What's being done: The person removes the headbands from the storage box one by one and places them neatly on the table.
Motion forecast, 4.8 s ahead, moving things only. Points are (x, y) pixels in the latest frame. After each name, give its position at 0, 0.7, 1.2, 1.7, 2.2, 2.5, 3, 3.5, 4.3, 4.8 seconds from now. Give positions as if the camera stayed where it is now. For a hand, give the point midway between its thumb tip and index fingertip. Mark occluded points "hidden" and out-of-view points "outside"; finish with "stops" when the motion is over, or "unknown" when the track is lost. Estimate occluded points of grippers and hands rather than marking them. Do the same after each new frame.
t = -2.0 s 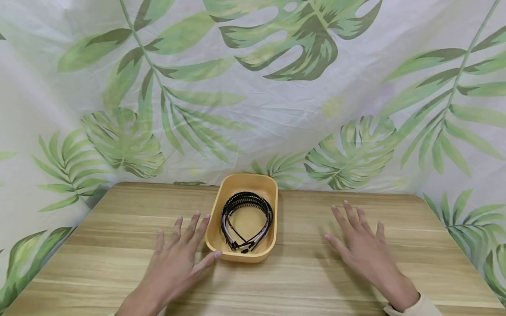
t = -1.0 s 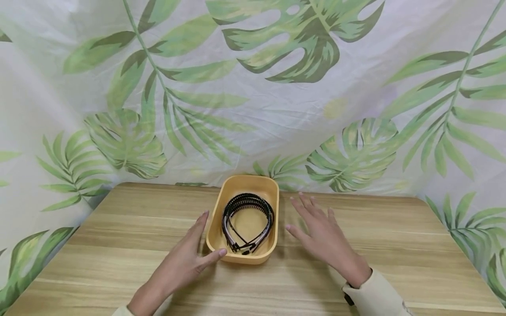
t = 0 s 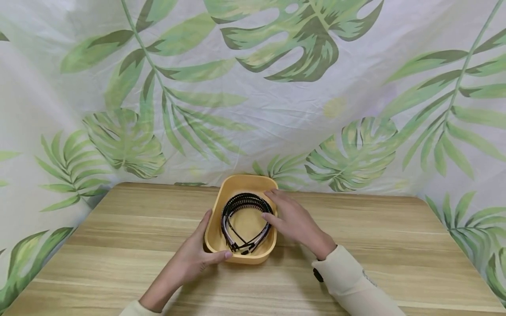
right hand: (255, 201) (251, 196) (246, 195) (245, 194) (244, 195) (245, 195) (244, 195) (244, 194) stops

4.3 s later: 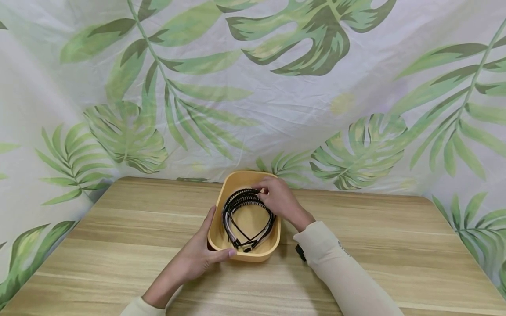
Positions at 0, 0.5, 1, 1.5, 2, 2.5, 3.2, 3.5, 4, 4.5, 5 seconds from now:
thin black toothed headband: (250, 213) (251, 212) (252, 212) (257, 208) (268, 204) (285, 201) (305, 200) (308, 201) (308, 204) (305, 205) (305, 208)
right hand: (246, 190) (244, 189) (246, 187) (252, 184) (264, 181) (281, 178) (301, 178) (304, 180) (303, 184) (298, 187) (297, 188)

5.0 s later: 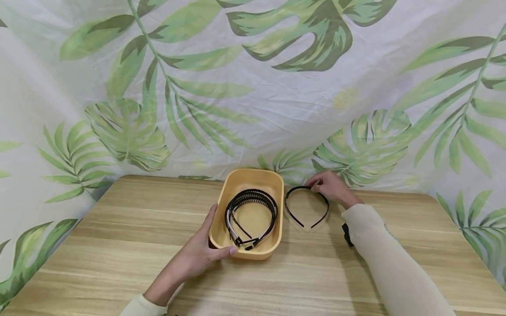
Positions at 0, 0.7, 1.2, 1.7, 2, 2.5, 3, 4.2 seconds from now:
right hand: (299, 186) (298, 188) (299, 188) (301, 188) (301, 188) (301, 187) (293, 187) (274, 186)

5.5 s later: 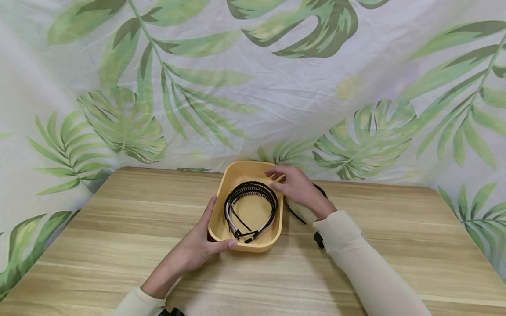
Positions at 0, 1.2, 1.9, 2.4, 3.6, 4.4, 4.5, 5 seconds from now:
right hand: (258, 178) (250, 180) stops

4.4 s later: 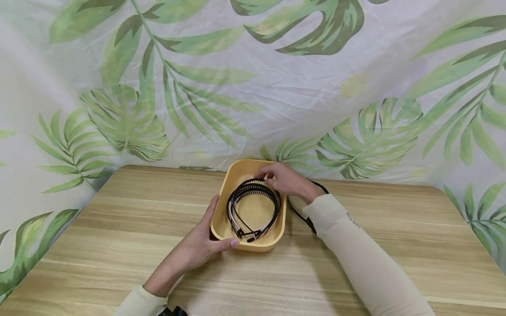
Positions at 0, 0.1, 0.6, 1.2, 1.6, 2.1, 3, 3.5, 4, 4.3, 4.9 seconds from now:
black toothed headband: (255, 205) (255, 205) (256, 204) (257, 204) (258, 201) (264, 197) (287, 194) (301, 193) (312, 194) (322, 196) (335, 198)
right hand: (252, 179) (252, 179) (253, 179) (253, 179) (254, 176) (262, 172) (286, 170) (300, 169) (310, 170) (318, 171) (330, 174)

